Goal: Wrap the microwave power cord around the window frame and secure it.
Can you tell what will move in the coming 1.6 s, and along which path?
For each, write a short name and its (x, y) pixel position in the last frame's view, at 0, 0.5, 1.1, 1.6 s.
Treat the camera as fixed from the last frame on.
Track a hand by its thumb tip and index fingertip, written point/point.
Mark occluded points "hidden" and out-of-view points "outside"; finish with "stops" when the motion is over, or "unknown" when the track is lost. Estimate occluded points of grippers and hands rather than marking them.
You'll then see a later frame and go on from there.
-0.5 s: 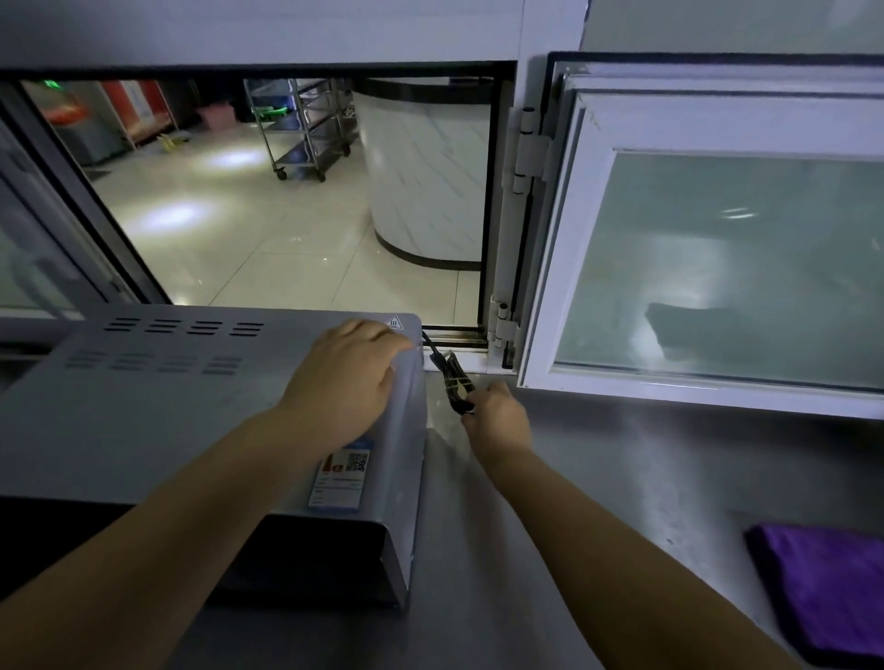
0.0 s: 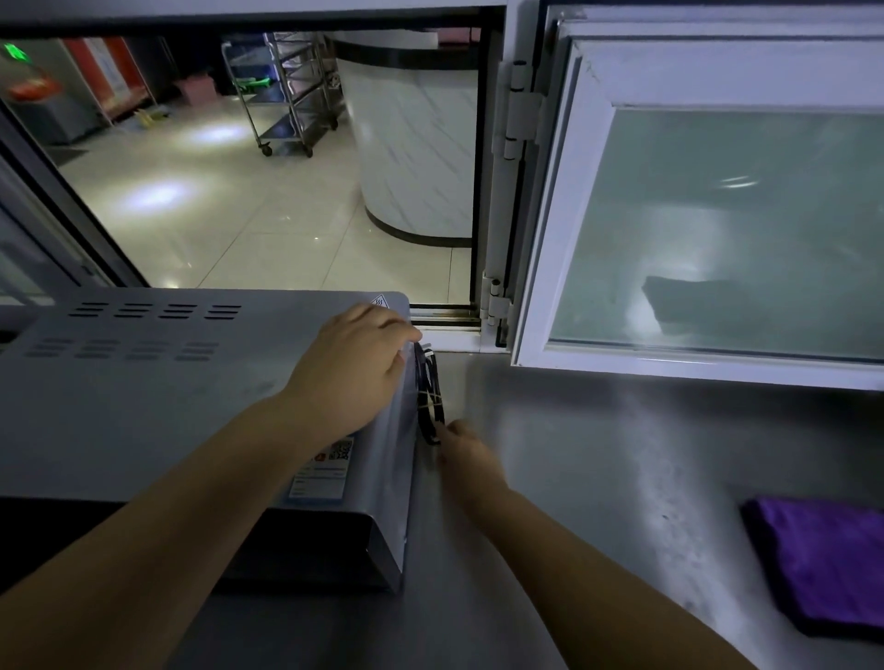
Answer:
bundled black power cord: (430, 397) (427, 383) (426, 374) (427, 373)
right hand: (445, 448)/(435, 421) (449, 426)/(445, 396) (444, 399)/(428, 379) (441, 403)/(429, 385)

